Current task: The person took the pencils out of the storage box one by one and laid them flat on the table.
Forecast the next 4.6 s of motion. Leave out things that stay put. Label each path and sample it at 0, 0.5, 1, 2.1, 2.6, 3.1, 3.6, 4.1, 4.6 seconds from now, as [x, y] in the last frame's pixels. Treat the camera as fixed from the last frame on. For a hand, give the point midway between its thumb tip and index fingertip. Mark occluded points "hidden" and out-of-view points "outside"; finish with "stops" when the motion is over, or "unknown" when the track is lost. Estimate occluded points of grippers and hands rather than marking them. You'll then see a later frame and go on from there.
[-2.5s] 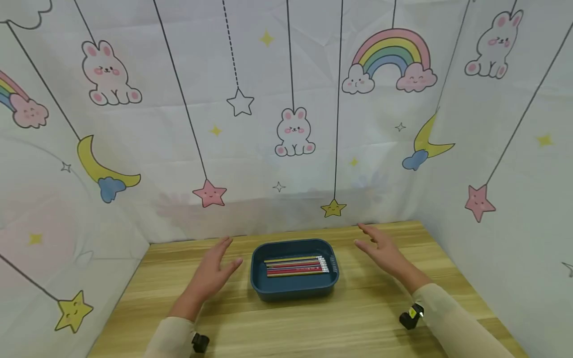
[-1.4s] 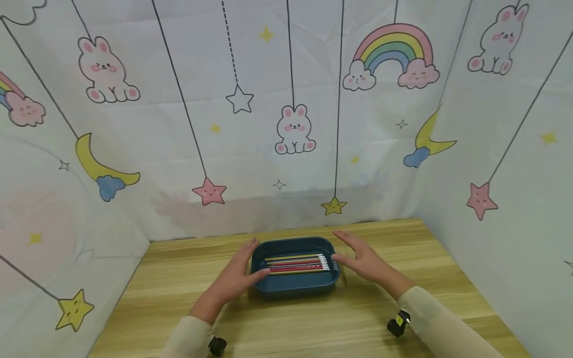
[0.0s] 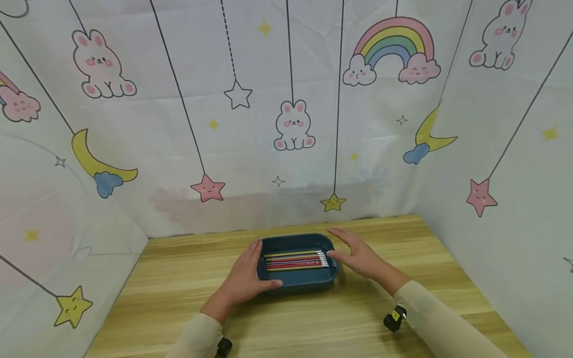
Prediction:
right hand: [322, 240] [306, 246] [289, 258] [283, 269] stops

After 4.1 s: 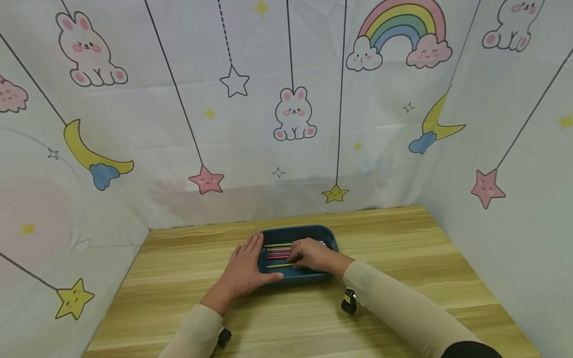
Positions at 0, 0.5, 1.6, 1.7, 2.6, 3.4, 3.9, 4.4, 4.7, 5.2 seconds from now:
yellow pencil: [297, 265] [296, 262] [313, 240] [320, 238] [359, 226] [373, 224] [374, 229] [372, 233] stops
right hand: [285, 264] [284, 261] [303, 240] [307, 238] [345, 226] [359, 223] [359, 228] stops

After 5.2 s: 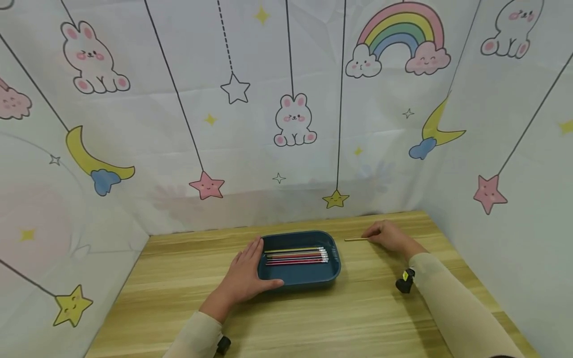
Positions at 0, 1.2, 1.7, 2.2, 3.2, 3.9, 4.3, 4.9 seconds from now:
right hand: [358, 237] [356, 232] [343, 226] [320, 233] [287, 251] [284, 260] [283, 262] [283, 267]

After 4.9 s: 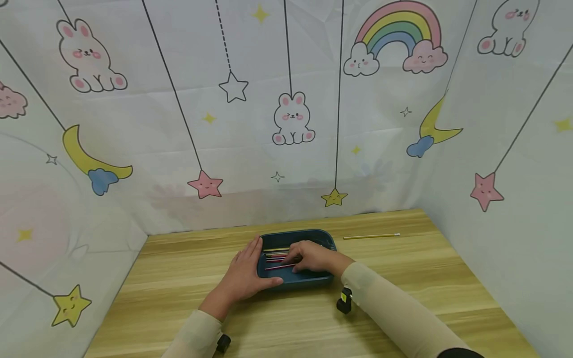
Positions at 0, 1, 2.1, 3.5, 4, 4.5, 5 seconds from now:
red striped pencil: [295, 265] [295, 266] [297, 255] [331, 237] [351, 232] [365, 230] [372, 231]
right hand: [282, 266] [284, 265] [283, 255] [320, 237] [339, 232] [353, 230] [360, 232]

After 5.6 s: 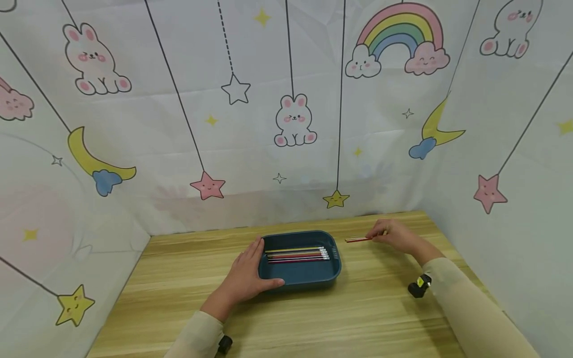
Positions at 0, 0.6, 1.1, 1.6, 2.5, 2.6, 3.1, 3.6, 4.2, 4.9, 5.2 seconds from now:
right hand: [362, 237] [362, 239] [362, 239] [361, 241] [361, 239] [361, 239] [361, 237] [341, 237] [313, 243] [292, 257] [287, 258]

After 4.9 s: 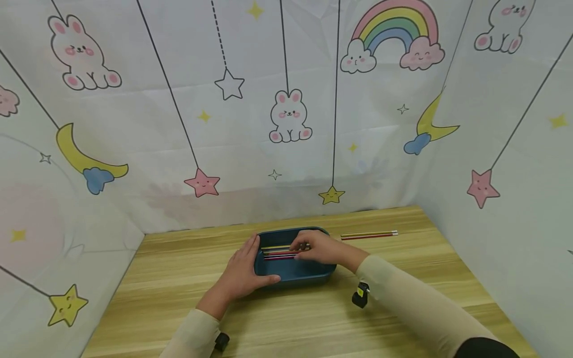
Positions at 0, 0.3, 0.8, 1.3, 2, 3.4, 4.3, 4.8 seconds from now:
right hand: [287, 254] [283, 255] [280, 258] [280, 258] [280, 262] [280, 260] [278, 254] [287, 249]

